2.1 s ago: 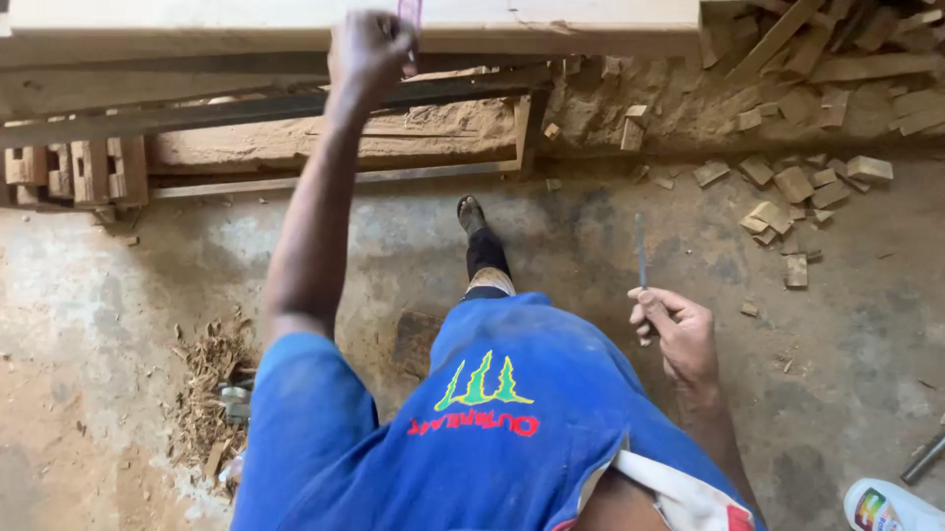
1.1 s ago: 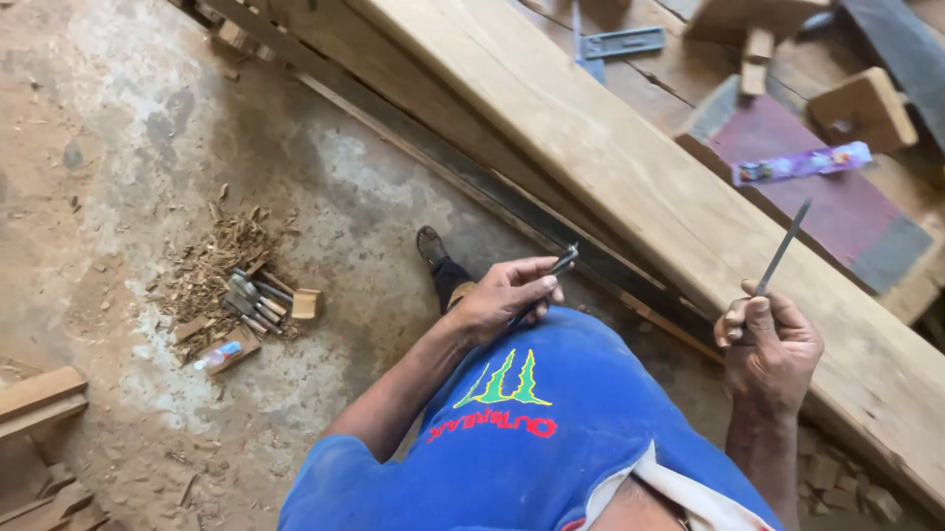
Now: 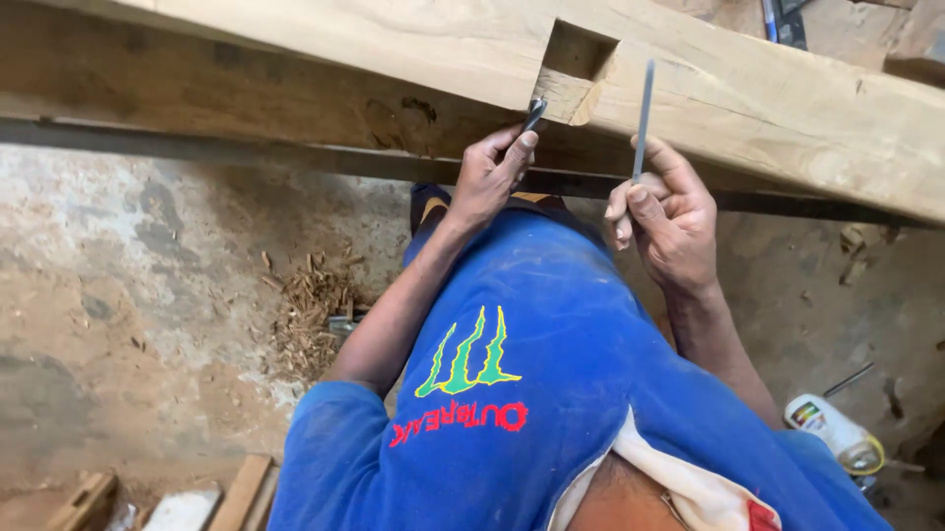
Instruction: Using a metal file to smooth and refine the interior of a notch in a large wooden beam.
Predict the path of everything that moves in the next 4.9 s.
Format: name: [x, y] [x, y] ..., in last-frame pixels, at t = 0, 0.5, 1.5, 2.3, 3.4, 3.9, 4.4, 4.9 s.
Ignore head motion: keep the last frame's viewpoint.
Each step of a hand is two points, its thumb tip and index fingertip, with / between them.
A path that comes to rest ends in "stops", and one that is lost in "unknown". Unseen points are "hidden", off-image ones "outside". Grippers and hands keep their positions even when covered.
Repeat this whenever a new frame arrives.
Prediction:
thin metal file: [644, 121] [537, 94] [510, 70] [519, 75] [503, 71] [505, 55] [505, 47] [513, 51]
small dark drill bit: [534, 114] [511, 94] [504, 96] [502, 84] [497, 96] [500, 95] [493, 86] [493, 90]
left hand: [534, 137]/[542, 148] [511, 112]/[530, 119] [496, 105]/[522, 119] [489, 90]/[519, 110] [488, 100]/[517, 115] [492, 102]/[500, 130] [489, 93]/[502, 116] [487, 94]/[501, 119]
right hand: [637, 189]/[638, 136] [540, 147]/[548, 110] [512, 121]/[524, 85] [517, 128]/[529, 94] [503, 127]/[512, 82] [501, 104]/[514, 57] [502, 99]/[511, 63] [512, 103]/[522, 62]

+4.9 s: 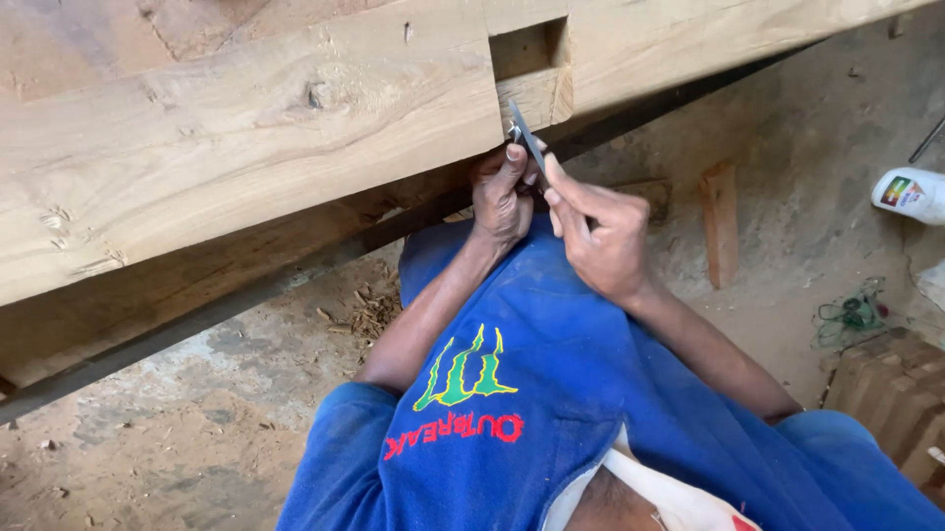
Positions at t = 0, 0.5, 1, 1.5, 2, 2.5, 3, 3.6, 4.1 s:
thin metal file: [530, 142] [525, 114] [538, 114] [556, 102] [560, 107] [567, 116] [573, 116] [578, 105] [579, 104]
right hand: [552, 189]/[545, 154] [558, 167]/[549, 128] [560, 166]/[562, 126] [575, 158]/[580, 119] [581, 161]/[585, 121] [592, 165]/[592, 130] [597, 165]/[595, 129] [593, 168]/[601, 124] [592, 164]/[601, 119]

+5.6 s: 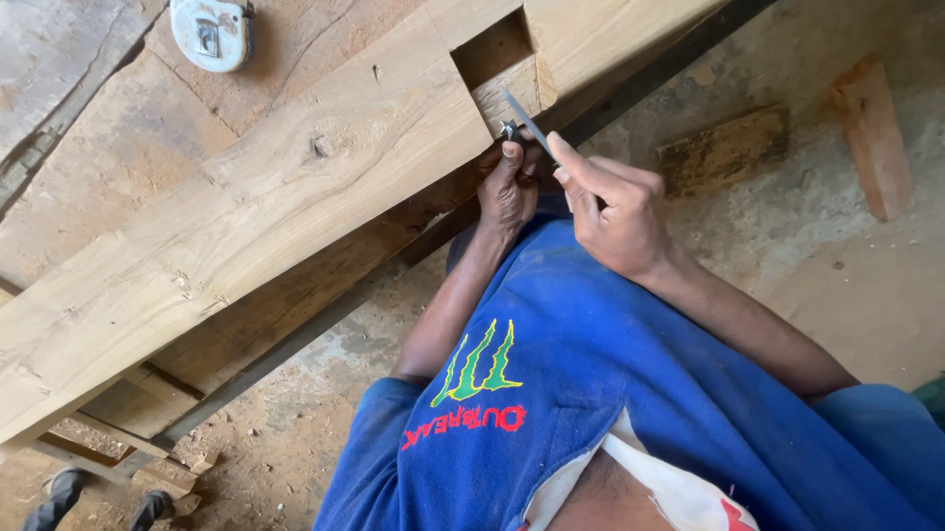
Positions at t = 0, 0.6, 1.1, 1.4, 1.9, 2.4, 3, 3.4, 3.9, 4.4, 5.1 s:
thin metal file: [533, 128] [497, 106] [494, 90] [497, 91] [491, 85] [503, 100] [495, 86] [512, 145] [512, 143] [493, 115] [498, 83]
small dark drill bit: [509, 131] [505, 131] [511, 122] [510, 122] [512, 119] [525, 130] [512, 116] [500, 136] [497, 133] [490, 120] [508, 110]
right hand: [566, 175]/[556, 133] [545, 156]/[530, 117] [538, 149]/[521, 108] [545, 157]/[532, 116] [537, 151]/[519, 108] [540, 149]/[527, 110] [538, 155]/[524, 115] [540, 170]/[527, 127] [542, 172]/[530, 130] [537, 168]/[525, 126] [530, 141]/[516, 100]

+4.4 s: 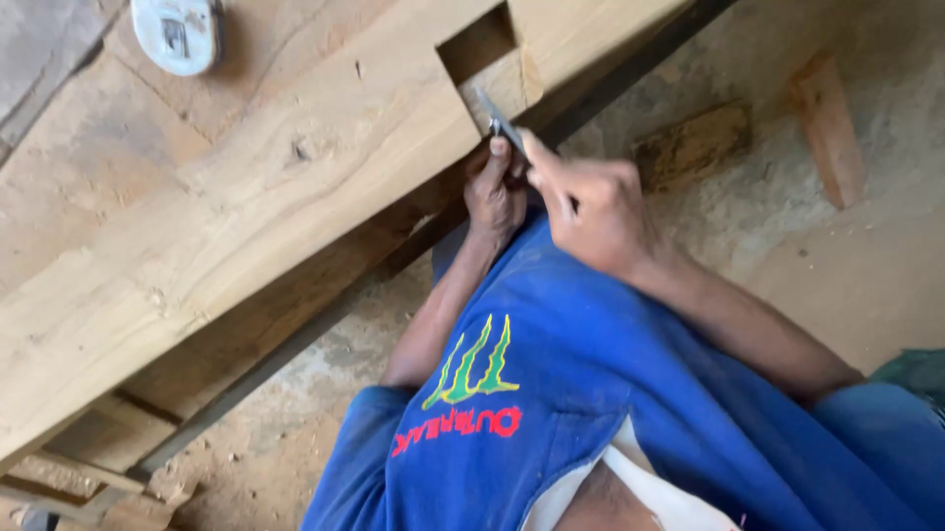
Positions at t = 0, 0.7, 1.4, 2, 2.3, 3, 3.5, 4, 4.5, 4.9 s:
thin metal file: [505, 127] [510, 95] [566, 121] [546, 137] [524, 106] [533, 139] [522, 108] [524, 92] [554, 127] [519, 114]
small dark drill bit: [495, 128] [513, 118] [517, 130] [515, 127] [516, 127] [493, 128] [497, 115] [508, 120] [508, 124] [505, 129]
left hand: [499, 143]/[521, 147] [505, 143]/[525, 148] [516, 143]/[540, 137] [517, 138]/[539, 140] [511, 140]/[535, 143] [503, 135]/[521, 140] [501, 133]/[522, 136] [504, 144]/[527, 142] [509, 138]/[532, 134] [504, 137]/[525, 139]
right hand: [549, 181]/[538, 139] [541, 154]/[529, 113] [595, 168]/[593, 118] [567, 161]/[558, 118] [561, 152]/[550, 111] [572, 171]/[559, 132] [568, 167]/[555, 122] [560, 138]/[548, 101] [583, 171]/[579, 129] [563, 163]/[552, 119]

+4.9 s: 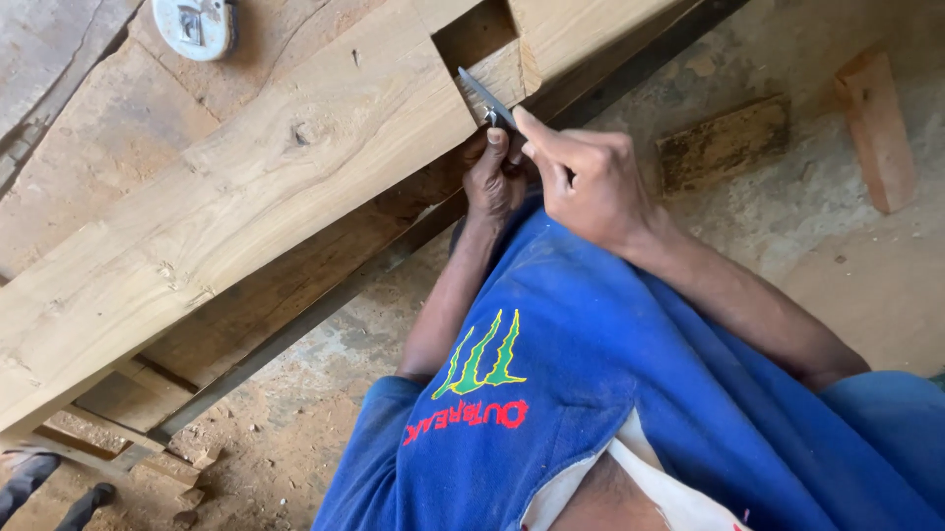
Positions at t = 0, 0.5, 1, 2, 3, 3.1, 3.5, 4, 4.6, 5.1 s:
thin metal file: [492, 102] [603, 71] [645, 81] outside [508, 118] [495, 127] [492, 121] [494, 116] [502, 112] [505, 114]
small dark drill bit: [492, 118] [505, 122] [514, 130] [523, 143] [513, 108] [509, 115] [513, 121] [509, 129] stops
left hand: [491, 126]/[514, 128] [502, 130]/[521, 119] [516, 144]/[528, 125] [536, 149]/[525, 137] [512, 123]/[545, 122] [505, 127]/[541, 119] [505, 132]/[538, 130] [502, 137]/[532, 138] [505, 137]/[534, 133] [502, 135]/[531, 130]
right hand: [539, 151]/[524, 106] [623, 132]/[621, 94] [659, 132]/[655, 93] [768, 7]/outside [541, 152]/[528, 118] [529, 161]/[512, 125] [523, 159]/[505, 125] [532, 149]/[509, 115] [541, 139]/[518, 103] [540, 135]/[519, 98]

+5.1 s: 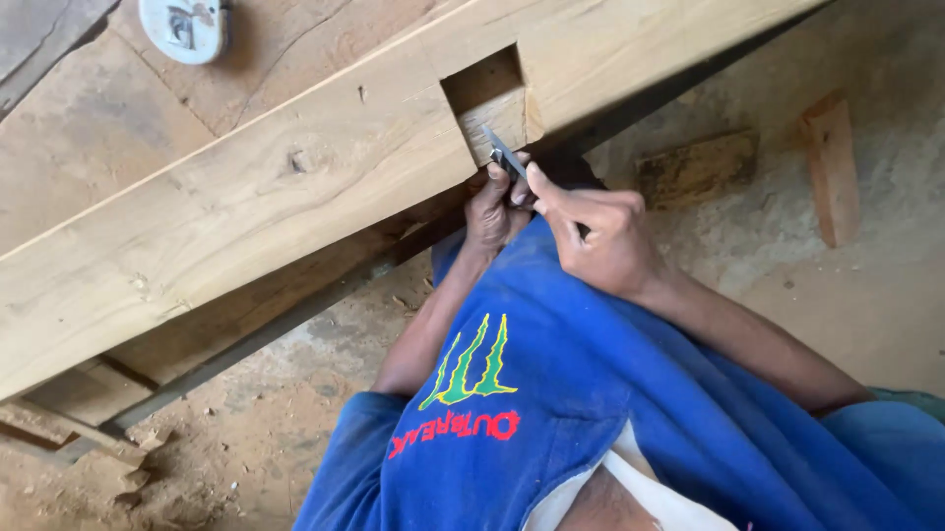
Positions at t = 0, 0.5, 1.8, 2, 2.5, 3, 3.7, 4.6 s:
thin metal file: [508, 155] [520, 158] [510, 129] [507, 115] [516, 135] [528, 157] [505, 117] [528, 148]
right hand: [542, 180]/[525, 141] [558, 191]/[544, 152] [561, 190]/[544, 145] [550, 178]/[533, 135] [554, 177]/[538, 135] [565, 191]/[549, 145] [554, 181]/[538, 139] [572, 190]/[557, 147]

